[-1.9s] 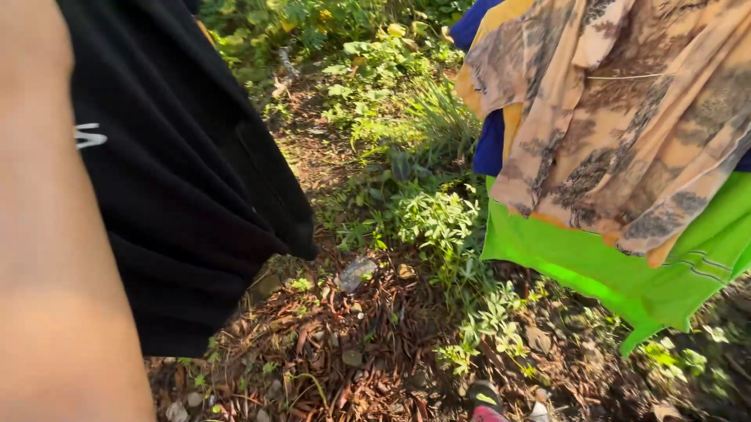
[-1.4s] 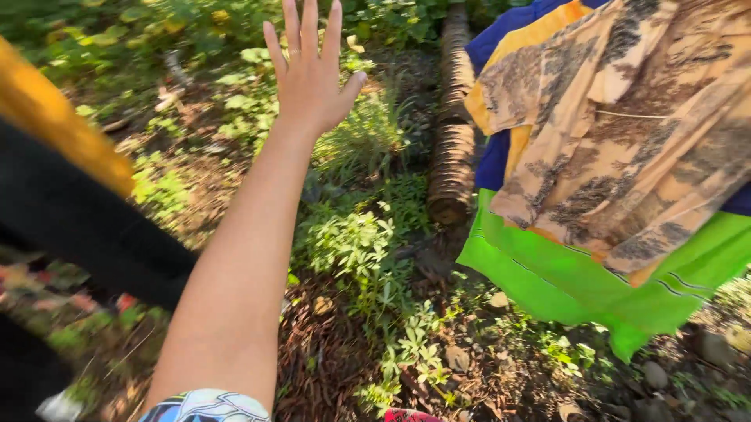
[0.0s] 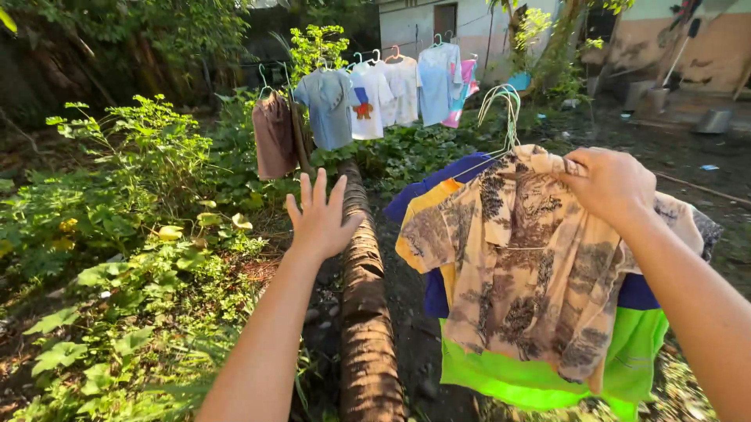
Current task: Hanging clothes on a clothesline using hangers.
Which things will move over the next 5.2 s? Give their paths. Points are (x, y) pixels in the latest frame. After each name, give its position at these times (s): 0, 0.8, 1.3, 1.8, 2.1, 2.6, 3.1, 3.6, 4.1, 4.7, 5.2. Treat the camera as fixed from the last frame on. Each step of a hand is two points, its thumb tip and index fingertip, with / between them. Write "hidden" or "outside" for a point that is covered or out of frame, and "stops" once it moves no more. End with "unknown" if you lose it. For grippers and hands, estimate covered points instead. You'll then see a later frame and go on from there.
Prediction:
beige patterned shirt on hanger: (540, 258) (524, 240) (575, 298) (547, 255) (540, 252) (564, 221) (490, 176) (415, 181) (418, 192) (404, 177) (479, 173)
bright green cloth on hanger: (546, 369) (505, 353) outside (561, 394) (543, 386) (575, 345) (517, 270) (441, 251) (476, 198) (562, 177) (582, 161)
navy T-shirt on hanger: (440, 185) (422, 172) (461, 218) (447, 174) (444, 178) (470, 147) (425, 117) (395, 122) (503, 153) (394, 86) (432, 95)
yellow T-shirt on hanger: (425, 211) (420, 189) (454, 241) (442, 196) (439, 194) (464, 171) (404, 142) (335, 157) (447, 178) (445, 165) (539, 145)
left hand: (362, 217)/(341, 176) (374, 202)/(358, 158) (354, 208)/(336, 162) (380, 185)/(368, 139) (393, 160)/(384, 118) (400, 143)/(391, 106) (389, 142)/(374, 99) (388, 105)/(368, 101) (375, 101)/(370, 105) (376, 100)/(376, 100) (467, 87)/(463, 80)
right hand: (556, 176)/(565, 162) (548, 168)/(562, 159) (574, 205)/(590, 192) (568, 168)/(586, 155) (566, 173)/(585, 155) (563, 140)/(582, 126) (487, 113)/(497, 96) (413, 142)/(421, 126) (465, 112)/(460, 101) (605, 67)/(598, 62) (588, 78)/(581, 67)

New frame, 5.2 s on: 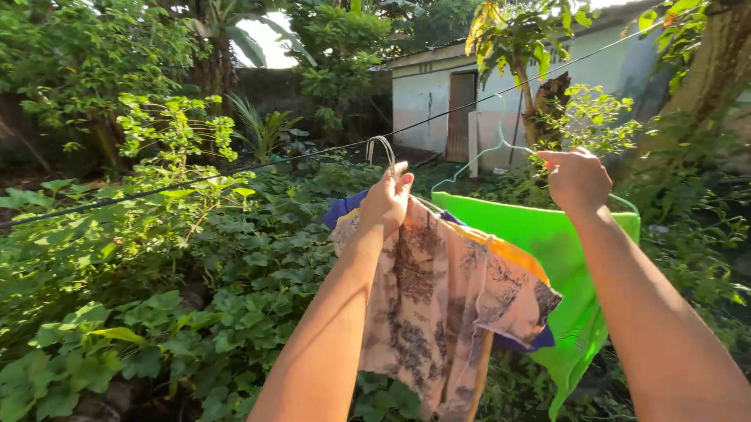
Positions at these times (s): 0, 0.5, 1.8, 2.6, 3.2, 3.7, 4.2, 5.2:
beige patterned shirt on hanger: (434, 299) (451, 263) (315, 355) (322, 341) (477, 381) hidden hidden hidden
bright green cloth on hanger: (563, 270) (516, 343) (516, 343) (516, 343) hidden hidden hidden hidden
navy T-shirt on hanger: (350, 209) (366, 182) (484, 256) (484, 256) hidden hidden hidden hidden
yellow T-shirt on hanger: (510, 256) (521, 237) (390, 306) (451, 267) hidden hidden hidden hidden
left hand: (408, 177)/(403, 167) (438, 163)/(434, 142) (304, 212)/(303, 195) (302, 219)/(292, 215) (251, 284)/(245, 272) outside unknown
right hand: (553, 166)/(542, 152) (476, 184)/(471, 174) (364, 243)/(362, 233) (384, 284)/(383, 279) outside (423, 388)/(403, 381) unknown

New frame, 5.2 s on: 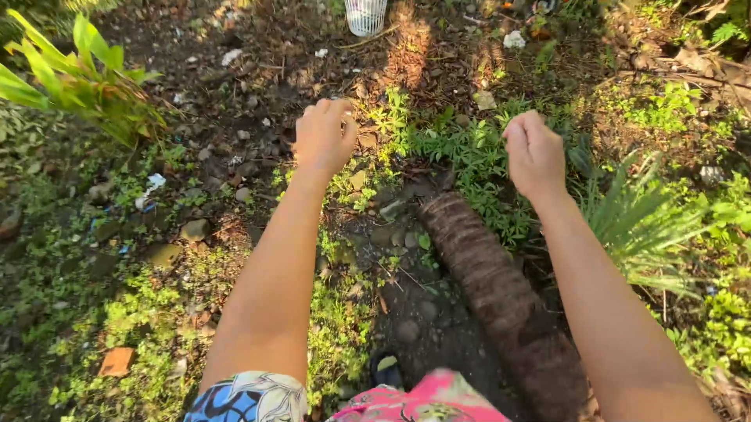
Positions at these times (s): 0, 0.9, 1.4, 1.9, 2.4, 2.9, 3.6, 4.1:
left hand: (352, 129)/(347, 115) (287, 27)/(284, 16) outside outside outside outside outside outside
right hand: (513, 128)/(510, 136) (356, 1)/(357, 9) outside outside outside outside (356, 5)/(358, 7) (364, 3)/outside

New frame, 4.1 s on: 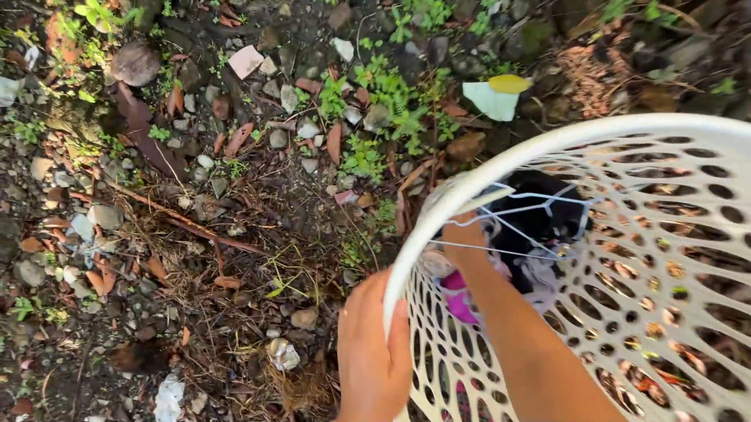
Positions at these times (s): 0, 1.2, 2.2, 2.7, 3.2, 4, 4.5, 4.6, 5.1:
blue-grey denim pants: hidden outside (435, 408) (412, 217) (531, 360) (534, 310) (535, 281) stops
small dark blue cloth: hidden hidden hidden hidden hidden (329, 311) (307, 350) (297, 379) (551, 401)
left hand: (397, 305)/(385, 271) outside/(453, 421) outside (578, 372)/(619, 285) (399, 397)/(406, 347) (297, 343)/(290, 333) (293, 354)/(282, 349) (282, 359)/(276, 352) outside/(510, 409)
right hand: (439, 226)/(443, 200) outside outside outside (629, 365)/(620, 339) (361, 317)/(363, 310) (322, 339)/(319, 335) (309, 369)/(306, 359) (565, 361)/(562, 331)

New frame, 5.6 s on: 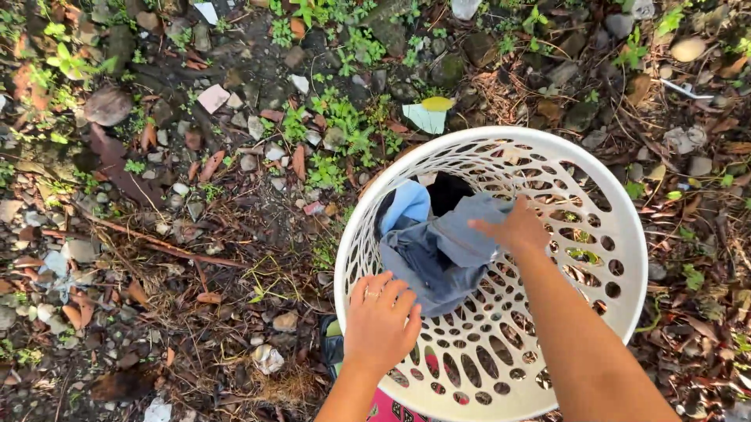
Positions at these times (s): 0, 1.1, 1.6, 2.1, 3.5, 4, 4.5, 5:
blue-grey denim pants: (440, 252) (453, 348) (482, 354) (449, 302) (412, 256) stops
left hand: (415, 307)/(409, 297) (441, 372)/(434, 326) outside/(491, 376) (456, 403)/(424, 318) unknown
right hand: (473, 228)/(522, 207) outside outside outside unknown

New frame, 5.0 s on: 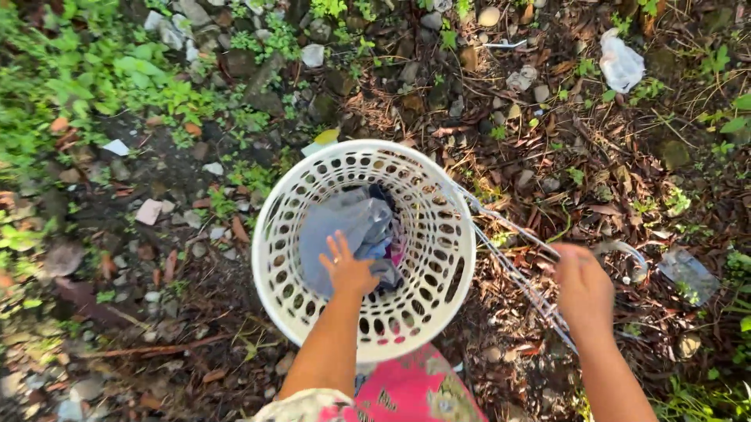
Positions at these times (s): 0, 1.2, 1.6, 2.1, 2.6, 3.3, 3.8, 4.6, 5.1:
blue-grey denim pants: (343, 240) (395, 116) (390, 74) (406, 170) (446, 196) (464, 254) (495, 245) (512, 254) (648, 105)
bunch of pale blue hangers: (534, 264) (466, 201) (540, 128) (614, 180) (654, 115) (555, 118) (706, 88) (718, 291) outside
left hand: (375, 278)/(372, 261) (336, 58)/outside (411, 282)/(351, 224) (277, 101)/(353, 100) (203, 131)/(267, 101) (411, 231)/(405, 198) (482, 213)/(476, 193) unknown
right hand: (566, 253)/(554, 250) (386, 192)/(405, 171) outside (623, 215)/(628, 141) (691, 187)/(680, 162) (588, 179)/(588, 152) (680, 180)/(724, 130) outside unknown

